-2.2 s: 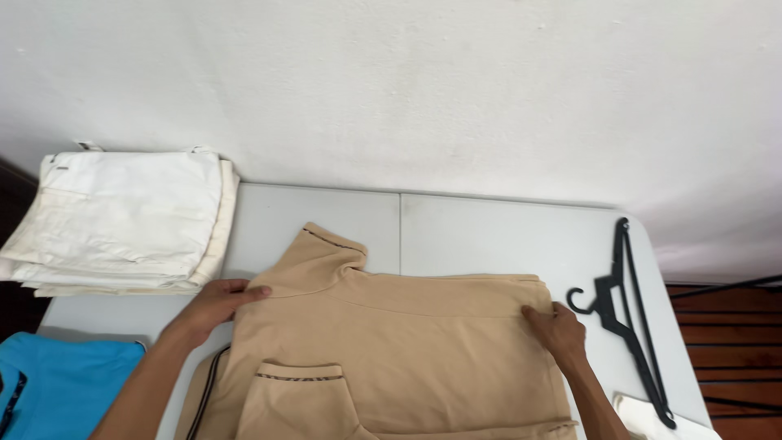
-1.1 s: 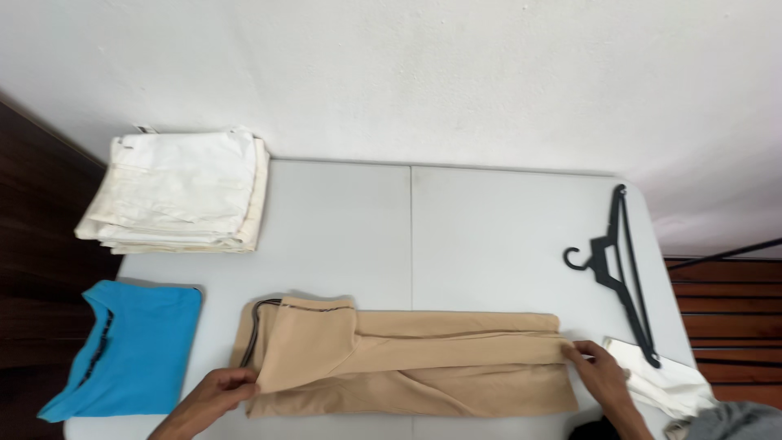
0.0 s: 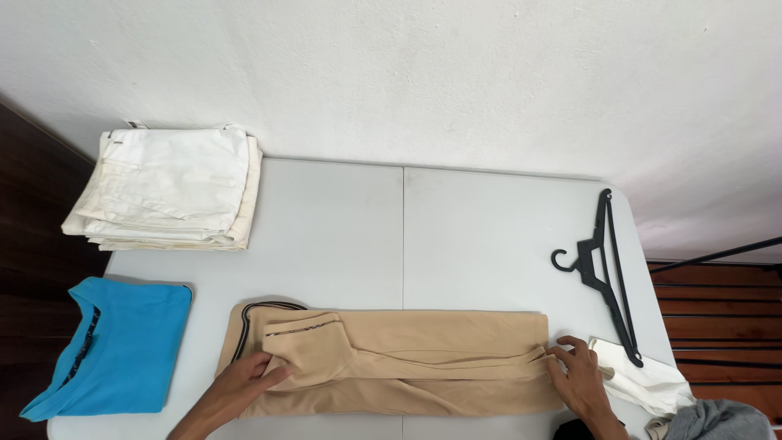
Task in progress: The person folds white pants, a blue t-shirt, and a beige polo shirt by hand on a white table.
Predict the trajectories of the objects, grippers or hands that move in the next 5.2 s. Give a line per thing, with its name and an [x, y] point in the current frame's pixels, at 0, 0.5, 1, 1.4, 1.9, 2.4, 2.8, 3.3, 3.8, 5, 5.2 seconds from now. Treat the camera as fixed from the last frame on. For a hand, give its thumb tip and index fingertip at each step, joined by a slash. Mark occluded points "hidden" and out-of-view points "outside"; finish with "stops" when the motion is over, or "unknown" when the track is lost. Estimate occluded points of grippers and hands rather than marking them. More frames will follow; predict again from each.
beige polo shirt: [393, 362] [394, 362] [395, 359] [390, 353] [390, 353] [376, 362] [320, 365] [336, 372] [341, 369] [338, 366] [324, 373]
left hand: [285, 369]/[277, 371] [276, 356]/[266, 378] [283, 317]/[271, 315] [362, 353]/[357, 316] [356, 375]/[339, 327] [367, 364]/[369, 336] [304, 347]/[313, 345] [405, 377]/[422, 350] [410, 364]/[427, 337] [274, 357]/[267, 325] [322, 366]/[320, 327]
right hand: [551, 364]/[549, 356] [542, 361]/[555, 354] [447, 355]/[457, 320] [405, 364]/[415, 326] [521, 352]/[540, 326] [501, 361]/[526, 349] [300, 411]/[326, 366] [378, 417]/[421, 373] [418, 397]/[460, 374] [384, 439]/[388, 422] [403, 385]/[429, 366]

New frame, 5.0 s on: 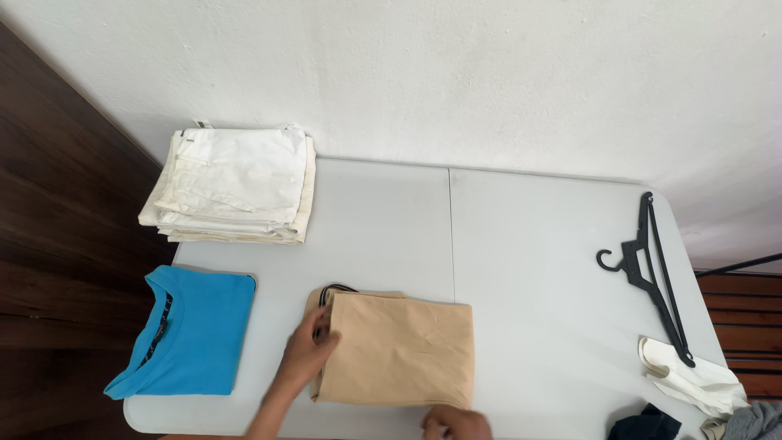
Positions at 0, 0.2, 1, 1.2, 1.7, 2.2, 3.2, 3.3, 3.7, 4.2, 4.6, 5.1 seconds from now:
beige polo shirt: [393, 348] [390, 349] [361, 342] [360, 342] [364, 348] [394, 342] [395, 348] [396, 345] [398, 349] [396, 339] [404, 343] [408, 344]
left hand: [338, 335]/[327, 306] [387, 343]/[385, 306] [334, 337]/[335, 330] [340, 344]/[345, 330] [382, 367]/[376, 335] [366, 340]/[377, 317] [355, 360]/[331, 357] [355, 362]/[337, 362] [357, 344]/[352, 362] [425, 299]/[434, 297] [411, 323]/[417, 317] [431, 342]/[424, 297]
right hand: [434, 422]/[436, 406] [456, 367]/[481, 350] [356, 369]/[361, 341] [392, 327]/[413, 306] [408, 293]/[410, 305] [466, 322]/[497, 300] [386, 408]/[382, 372] [387, 395]/[384, 374] [405, 367]/[408, 357] [378, 389]/[377, 380] [455, 367]/[461, 353] [459, 377]/[470, 356]

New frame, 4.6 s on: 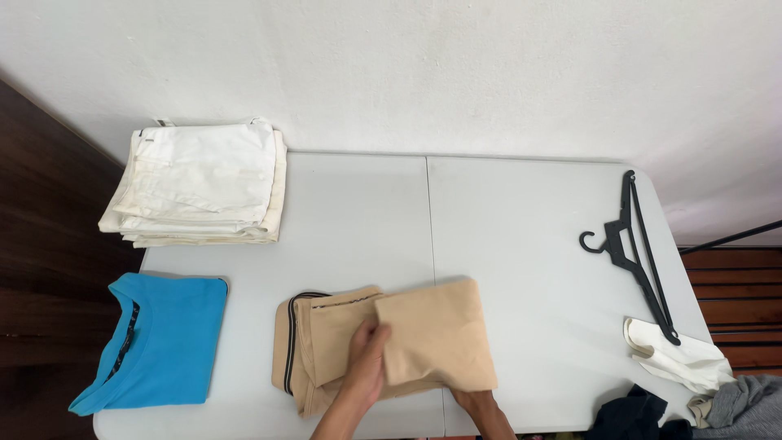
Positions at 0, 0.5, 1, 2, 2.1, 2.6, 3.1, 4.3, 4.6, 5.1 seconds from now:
beige polo shirt: [385, 342] [388, 343] [396, 347] [399, 340] [395, 338] [376, 340] [342, 343] [361, 341] [357, 347] [350, 347]
left hand: [389, 322]/[396, 314] [410, 340]/[402, 295] [412, 342]/[398, 301] [449, 353]/[444, 316] [448, 355]/[444, 313] [372, 306]/[403, 304] [314, 340]/[312, 313] [349, 340]/[344, 307] [328, 348]/[313, 317] [353, 349]/[345, 311]
right hand: [440, 361]/[446, 347] [445, 371]/[456, 349] [483, 388]/[479, 363] [494, 357]/[484, 399] [499, 360]/[510, 405] [445, 349]/[457, 322] [368, 384]/[384, 322] [366, 390]/[363, 363] [371, 429]/[378, 418] [358, 342]/[368, 306]

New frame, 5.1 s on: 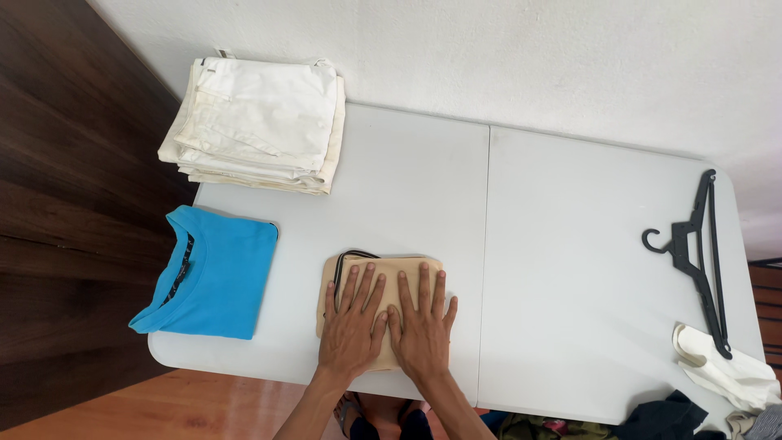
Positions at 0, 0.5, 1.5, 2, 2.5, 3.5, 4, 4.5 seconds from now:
beige polo shirt: [382, 309] [385, 313] [183, 262] [197, 264] [195, 239] stops
black t-shirt with cartoon print: [666, 418] [666, 418] [666, 418] [666, 418] [666, 418] [666, 418] outside outside
left hand: [384, 311]/[382, 273] [383, 308]/[379, 270] [153, 289]/[171, 281] [168, 287]/[181, 295] [204, 259]/[192, 223] outside outside/[671, 430] outside
right hand: [390, 305]/[404, 272] [404, 304]/[435, 297] [260, 280]/[202, 284] [248, 229]/[283, 219] [211, 267]/[220, 232] outside outside outside

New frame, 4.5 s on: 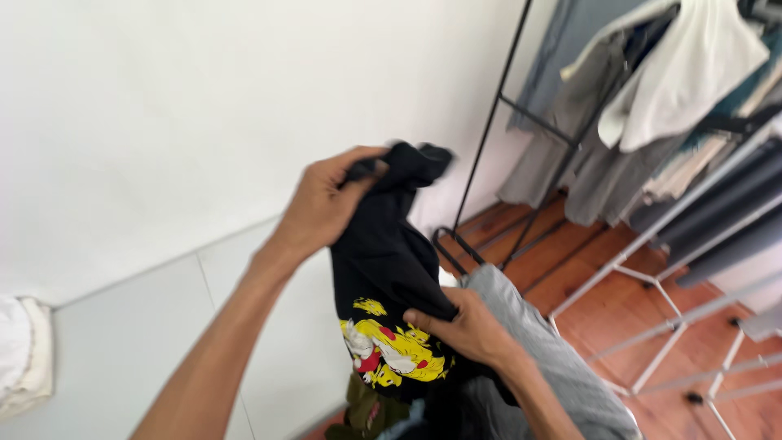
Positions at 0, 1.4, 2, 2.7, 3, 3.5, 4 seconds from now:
black t-shirt with cartoon print: [393, 287] [164, 295] [157, 296] [154, 313] [149, 310] [147, 317] outside
left hand: [376, 173]/[389, 152] [61, 213]/[95, 201] [12, 192]/[50, 203] outside outside outside [199, 407]/[216, 361]
right hand: [409, 321]/[414, 314] [283, 203]/[271, 203] [258, 198]/[285, 208] [310, 164]/[307, 152] [300, 185]/[300, 183] [277, 162]/[296, 173] [199, 371]/[186, 378]

